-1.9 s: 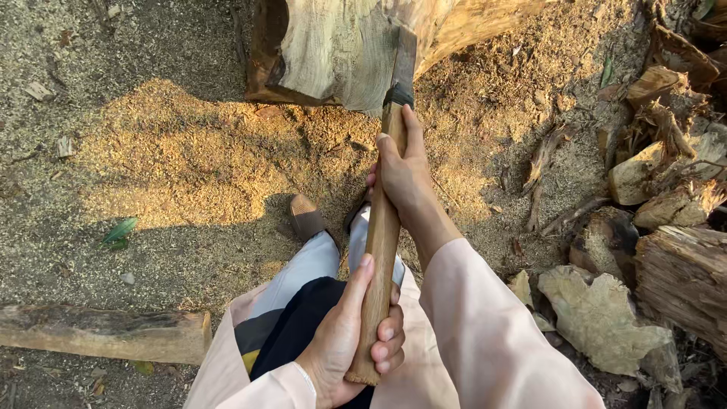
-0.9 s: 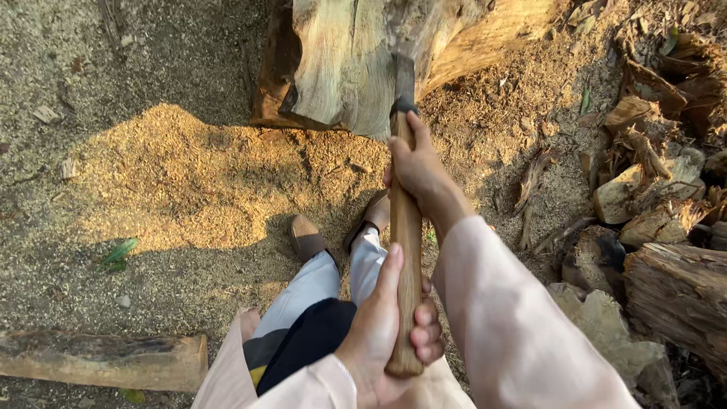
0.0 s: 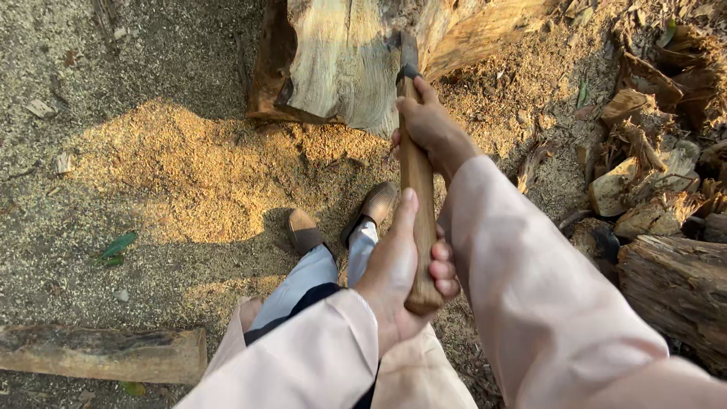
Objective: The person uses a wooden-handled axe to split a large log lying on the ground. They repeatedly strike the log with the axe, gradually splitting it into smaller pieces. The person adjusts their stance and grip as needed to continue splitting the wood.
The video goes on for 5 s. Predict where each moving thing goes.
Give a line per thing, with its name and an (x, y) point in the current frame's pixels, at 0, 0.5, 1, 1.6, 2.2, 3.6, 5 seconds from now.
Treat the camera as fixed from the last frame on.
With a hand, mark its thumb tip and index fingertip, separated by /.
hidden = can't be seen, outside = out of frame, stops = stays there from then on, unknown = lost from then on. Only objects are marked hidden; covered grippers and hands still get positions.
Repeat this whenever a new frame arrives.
wooden-handled axe (long blade tool): (416, 168) (418, 192) (431, 191) (421, 149) (424, 181) (402, 137) (381, 213)
left hand: (403, 202)/(433, 243) (411, 225)/(445, 265) (418, 215)/(454, 255) (412, 185)/(440, 229) (414, 223)/(444, 263) (393, 169)/(420, 212) (381, 278)/(381, 294)
right hand: (395, 112)/(414, 91) (401, 123)/(417, 100) (404, 119)/(419, 96) (405, 102)/(421, 81) (406, 122)/(421, 100) (390, 84)/(407, 62) (401, 164)/(400, 153)

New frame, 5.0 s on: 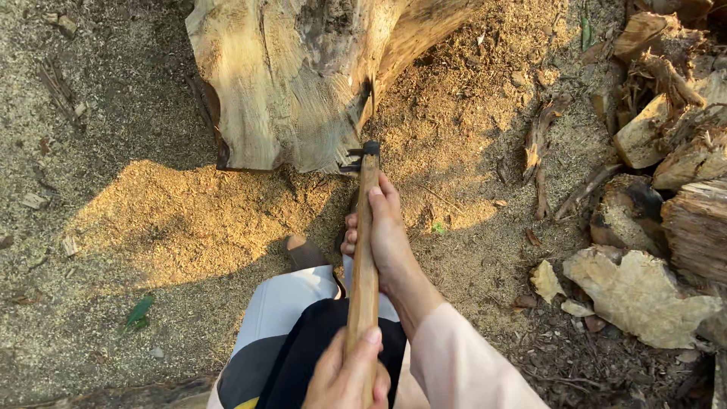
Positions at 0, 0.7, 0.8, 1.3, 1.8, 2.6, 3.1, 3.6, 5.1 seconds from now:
wooden-handled axe (long blade tool): (366, 244) (353, 275) (343, 275) (363, 259) (364, 261) (378, 221) (387, 261) (370, 243) (359, 233)
left hand: (375, 322)/(382, 334) (340, 318)/(362, 377) (335, 313)/(357, 377) (344, 307)/(368, 364) (352, 299)/(385, 358) (367, 247)/(401, 314) (378, 316)/(404, 365) (354, 295)/(378, 348) (348, 267)/(373, 318)
right hand: (377, 185)/(377, 168) (355, 191)/(373, 170) (350, 188)/(372, 165) (363, 189)/(381, 171) (364, 171)/(383, 149) (375, 144)/(391, 128) (380, 189)/(393, 169) (366, 174)/(380, 154) (361, 166)/(380, 140)

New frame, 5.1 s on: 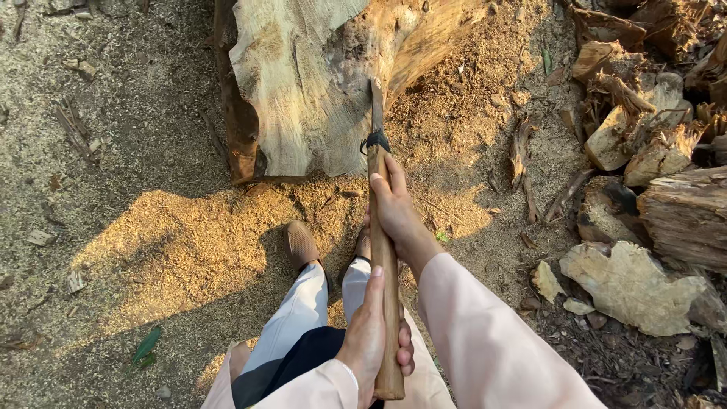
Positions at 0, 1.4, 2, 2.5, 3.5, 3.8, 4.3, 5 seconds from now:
wooden-handled axe (long blade tool): (382, 233) (394, 260) (392, 246) (396, 186) (389, 119) (380, 122) (364, 125) (388, 34)
left hand: (378, 260)/(404, 309) (390, 312)/(425, 363) (385, 255)/(426, 307) (391, 222)/(425, 272) (387, 138)/(402, 185) (381, 143)/(390, 189) (363, 153)/(354, 184) (412, 36)/(392, 61)
right hand: (378, 173)/(389, 152) (380, 195)/(389, 168) (376, 166)/(389, 144) (382, 138)/(394, 118) (383, 80)/(390, 71) (381, 84)/(390, 78) (373, 94)/(378, 95) outside

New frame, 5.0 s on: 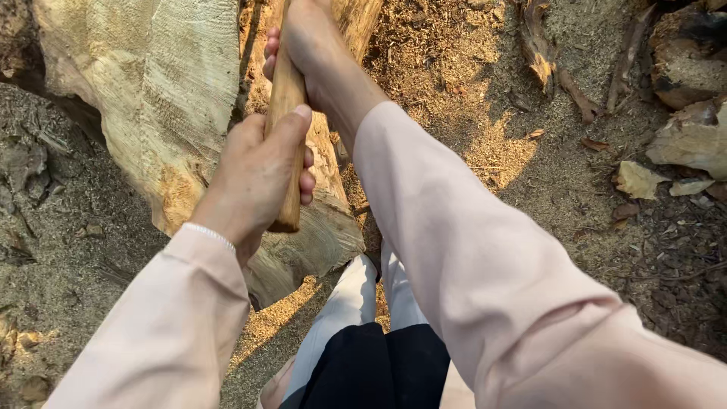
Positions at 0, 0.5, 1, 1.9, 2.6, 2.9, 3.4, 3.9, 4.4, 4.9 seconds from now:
wooden-handled axe (long blade tool): (289, 80) (287, 64) (296, 37) (294, 37) (288, 31) (293, 5) outside (317, 7) (329, 36) (338, 34)
left hand: (305, 101)/(305, 131) (274, 114)/(282, 138) (300, 51)/(304, 93) (268, 79)/(308, 119) (270, 68)/(294, 110) (281, 27)/(299, 76) outside/(342, 35) (318, 56)/(318, 98) (335, 93)/(329, 135) (348, 61)/(342, 102)
right hand: outside/(275, 4) outside outside outside outside outside outside outside outside outside

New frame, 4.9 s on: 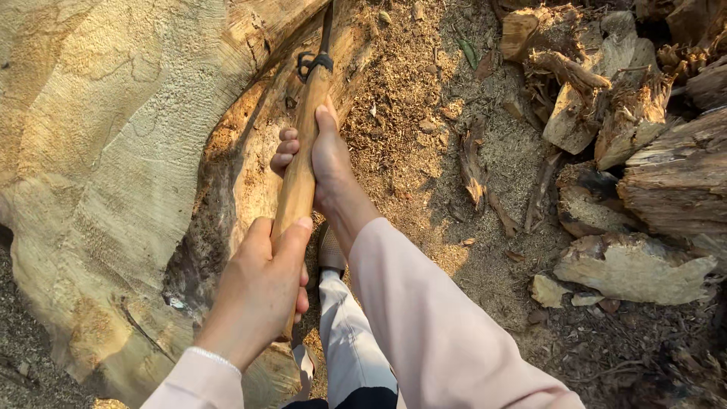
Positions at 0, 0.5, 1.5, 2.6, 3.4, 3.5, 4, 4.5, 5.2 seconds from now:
wooden-handled axe (long blade tool): (301, 159) (273, 159) (231, 168) (293, 122) (264, 140) (269, 153) (257, 147) (320, 102) (251, 160)
left hand: (306, 205)/(296, 231) (249, 227)/(263, 248) (225, 216)/(201, 237) (279, 173)/(277, 195) (252, 187)/(230, 199) (254, 214)/(230, 230) (239, 207)/(221, 225) (309, 147)/(296, 160) (234, 210)/(221, 232)
right hand: (323, 100)/(311, 91) (288, 115)/(298, 102) (272, 94)/(278, 83) (314, 63)/(300, 75) (299, 83)/(312, 75) (296, 102)/(306, 89) (292, 96)/(304, 83) (332, 43)/(321, 59) (283, 99)/(297, 91)

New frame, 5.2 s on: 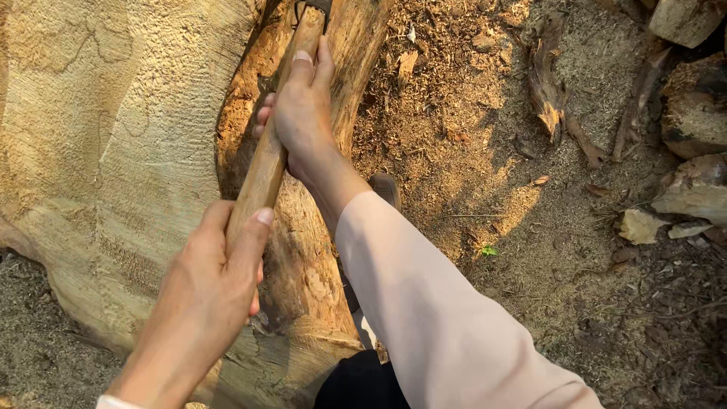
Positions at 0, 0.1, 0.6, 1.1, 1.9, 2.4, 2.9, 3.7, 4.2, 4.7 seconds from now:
wooden-handled axe (long blade tool): (276, 134) (267, 180) (256, 153) (269, 141) (319, 67) (305, 101) (287, 115) (286, 103) (327, 66) (290, 122)
left hand: (269, 205)/(260, 227) (264, 263)/(258, 275) (254, 233)/(232, 245) (258, 228)/(252, 243) (318, 122)/(303, 147) (302, 153)/(290, 179) (278, 198)/(271, 203) (277, 169)/(271, 175) (328, 107)/(315, 109) (282, 197)/(272, 179)
right hand: (300, 44)/(315, 28) (287, 87)/(303, 63) (280, 61)/(295, 40) (294, 63)/(307, 44) outside (333, 5)/outside (316, 42)/(329, 22) (320, 13)/outside outside/(322, 2) (318, 39)/(332, 18)

